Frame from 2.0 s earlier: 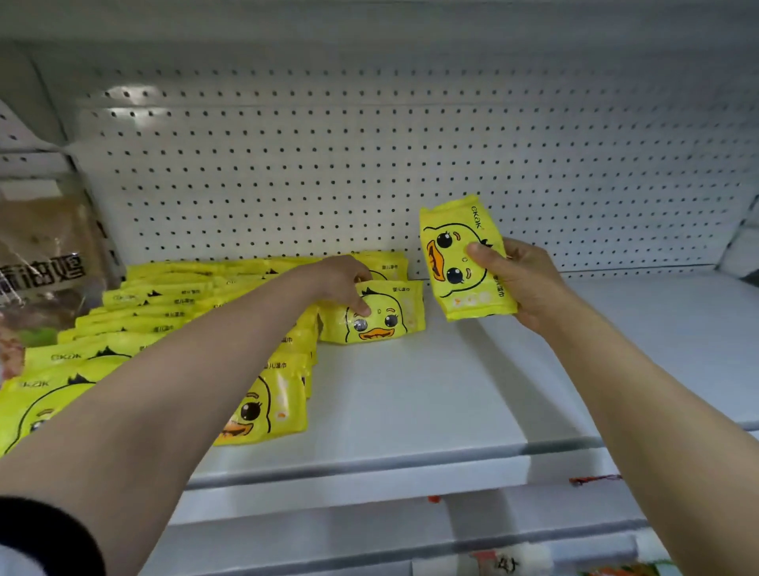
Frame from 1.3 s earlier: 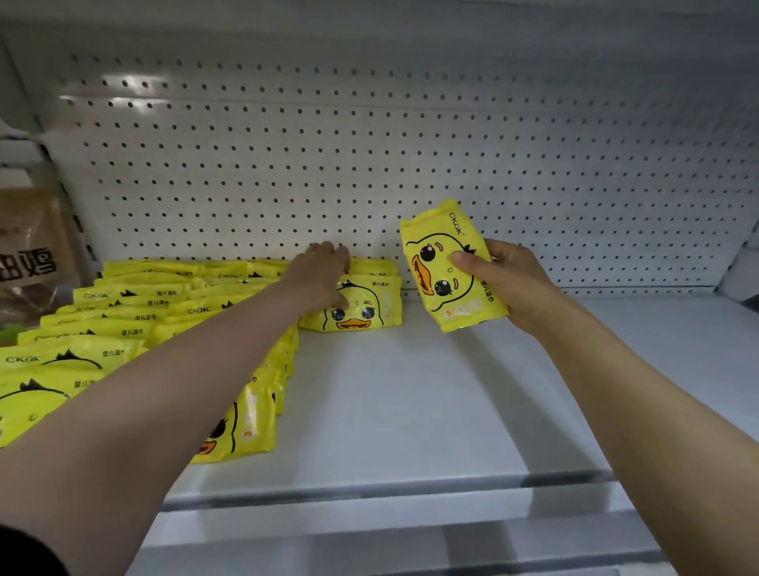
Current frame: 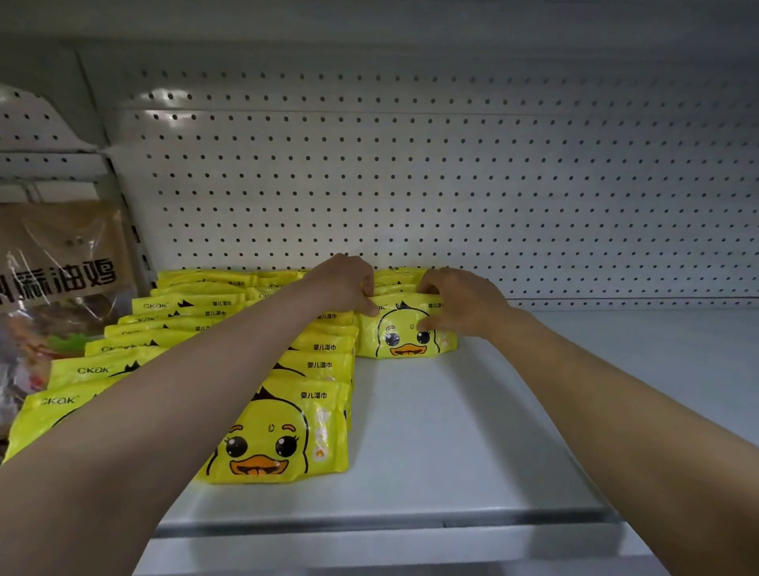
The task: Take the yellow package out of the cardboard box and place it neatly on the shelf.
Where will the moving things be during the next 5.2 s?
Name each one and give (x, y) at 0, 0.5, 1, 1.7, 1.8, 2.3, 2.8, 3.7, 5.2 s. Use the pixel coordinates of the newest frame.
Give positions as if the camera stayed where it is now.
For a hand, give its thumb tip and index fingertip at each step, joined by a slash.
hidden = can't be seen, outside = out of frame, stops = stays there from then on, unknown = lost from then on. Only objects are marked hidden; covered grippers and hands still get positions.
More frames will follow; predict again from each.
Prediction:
yellow duck wipes pack: (407, 327) (415, 312) stops
left hand: (378, 311)/(370, 293) (378, 300)/(362, 265) (256, 522)/(212, 445) outside outside outside outside outside outside
right hand: (417, 328)/(420, 288) (420, 303)/(427, 272) (340, 479)/(349, 390) outside outside outside outside outside (382, 508)/(379, 536)

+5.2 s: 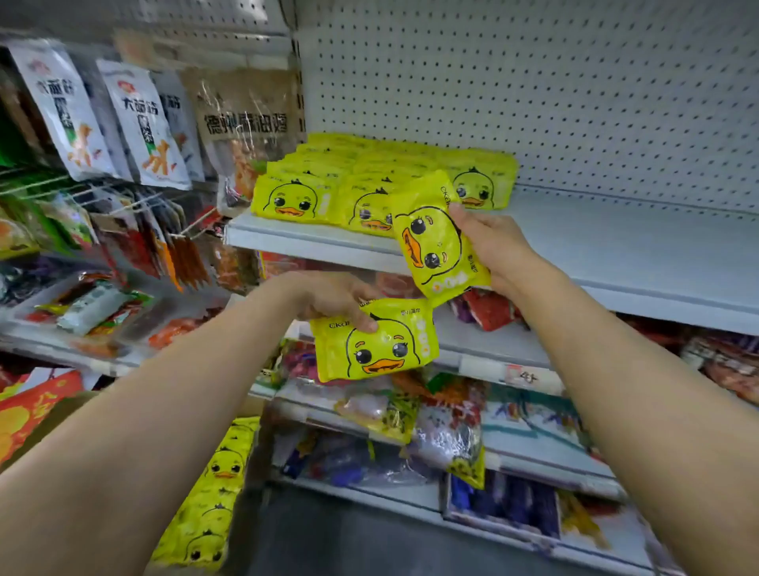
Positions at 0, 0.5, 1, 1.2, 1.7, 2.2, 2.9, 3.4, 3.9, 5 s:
yellow duck wipes pack: (375, 340) (469, 270) (476, 207) (474, 200) (475, 192) (453, 183) hidden hidden hidden hidden
yellow duck wipes pack: (436, 239) (573, 193) (589, 160) (571, 157) (553, 156) (504, 193) (473, 193) stops
left hand: (372, 333)/(387, 319) (478, 260)/(479, 253) (480, 198)/(484, 184) (477, 188)/(479, 177) (476, 184)/(480, 160) (493, 169)/(502, 151) (457, 175)/(451, 171) (464, 198)/(451, 168) (466, 192)/(455, 157) (144, 225)/(115, 193)
right hand: (446, 208)/(441, 225) (591, 157)/(574, 185) (608, 131)/(596, 154) (591, 131)/(579, 152) (567, 130)/(557, 152) (497, 164)/(503, 171) (485, 181)/(490, 174) (471, 206)/(477, 176) (479, 193)/(495, 164) (182, 240)/(201, 209)

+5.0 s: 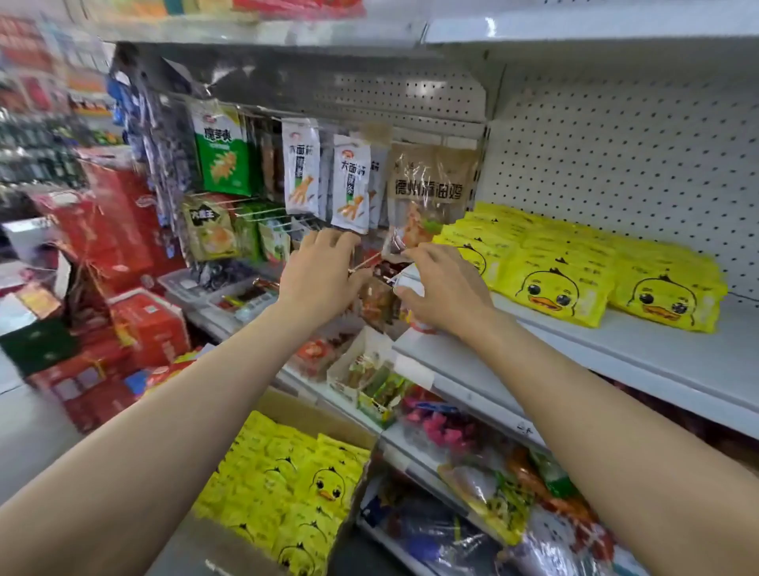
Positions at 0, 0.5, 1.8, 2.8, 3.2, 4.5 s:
yellow duck wipes pack: hidden hidden hidden (335, 462) (320, 462) (593, 453)
yellow duck wipes pack: hidden hidden (317, 464) (367, 426) (365, 409) (723, 335)
left hand: (370, 270)/(355, 241) (286, 296)/(279, 281) (297, 446)/(295, 449) (329, 467)/(329, 459) (311, 443)/(301, 442) (578, 455)/(591, 425)
right hand: (393, 287)/(407, 263) (308, 307)/(322, 290) (324, 472)/(333, 469) (376, 423)/(377, 426) (378, 405)/(375, 408) (710, 346)/(704, 337)

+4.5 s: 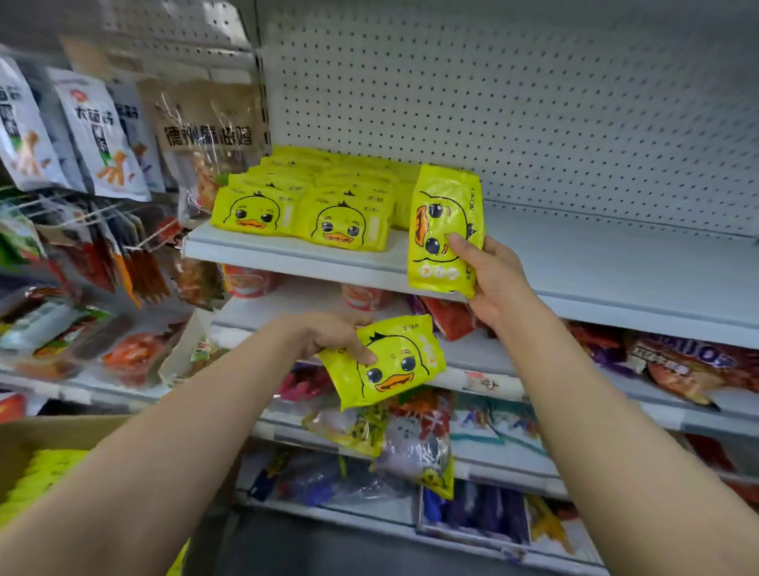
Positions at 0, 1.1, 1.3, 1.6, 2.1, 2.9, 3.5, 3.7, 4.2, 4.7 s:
yellow duck wipes pack: (385, 360) (432, 220) (433, 217) (432, 217) hidden hidden hidden hidden hidden hidden
yellow duck wipes pack: (446, 230) (533, 182) (529, 180) (502, 184) (435, 226) stops
left hand: (372, 366)/(383, 337) (428, 210)/(434, 187) (430, 208)/(440, 184) (426, 207)/(422, 172) (432, 219)/(432, 196) (421, 232)/(409, 191) (309, 232)/(287, 194) (210, 251)/(180, 207) outside (40, 378)/(37, 358)
right hand: (444, 243)/(445, 236) (533, 190)/(536, 184) (529, 186)/(533, 180) (504, 192)/(510, 185) (438, 226)/(437, 210) (437, 218)/(442, 193) (359, 218)/(360, 186) (269, 238)/(267, 202) (38, 269)/(52, 234) (83, 380)/(103, 362)

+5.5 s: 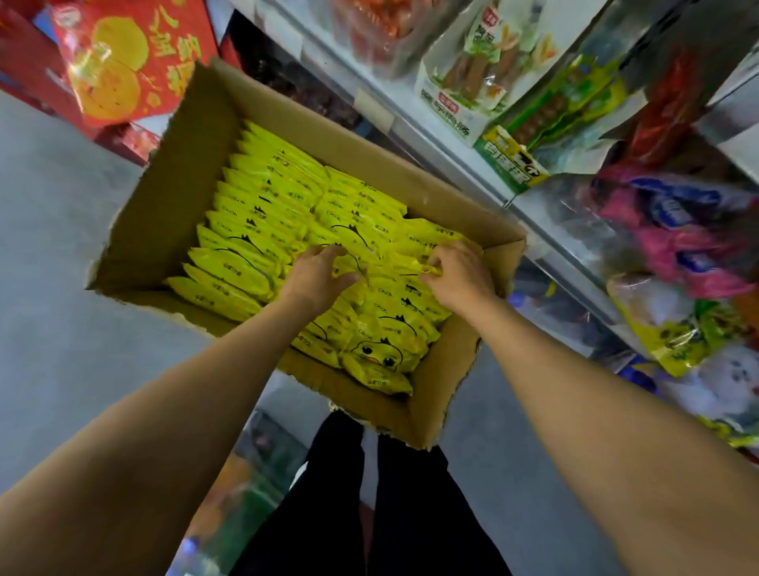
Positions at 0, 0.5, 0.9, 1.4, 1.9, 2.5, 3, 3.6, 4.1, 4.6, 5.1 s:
yellow duck wipes pack: hidden hidden (340, 279) (355, 262) (406, 291) hidden hidden hidden hidden hidden hidden
yellow duck wipes pack: (415, 261) (413, 281) (419, 280) (439, 271) (555, 311) hidden hidden hidden hidden hidden hidden
left hand: (357, 277)/(341, 253) (340, 286)/(339, 259) (331, 261)/(331, 257) (332, 246)/(331, 252) (407, 280)/(424, 308) unknown
right hand: (421, 275)/(430, 267) (423, 261)/(428, 266) (428, 258)/(432, 262) (460, 251)/(459, 263) (611, 302)/(583, 310) unknown

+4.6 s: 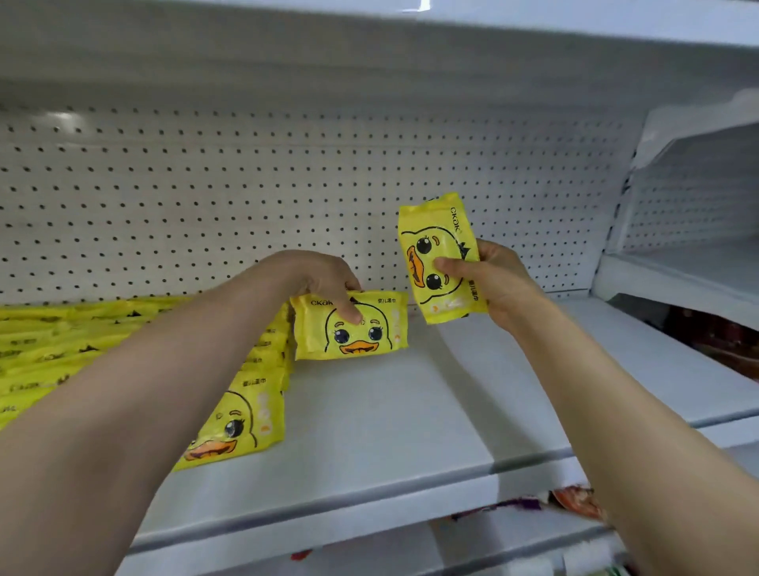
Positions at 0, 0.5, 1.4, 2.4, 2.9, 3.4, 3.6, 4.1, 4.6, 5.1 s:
yellow duck wipes pack: (350, 324) (341, 315) (333, 308) hidden hidden hidden hidden hidden hidden hidden
yellow duck wipes pack: (441, 259) (454, 266) (395, 299) (337, 318) (325, 332) (325, 332) hidden hidden hidden hidden
left hand: (360, 325)/(356, 313) (348, 314)/(345, 285) (372, 263)/(363, 246) (310, 304)/(296, 279) (154, 301)/(128, 257) unknown
right hand: (434, 266)/(439, 251) (448, 273)/(450, 261) (394, 306)/(393, 284) (344, 311)/(349, 281) (217, 289)/(222, 249) outside unknown

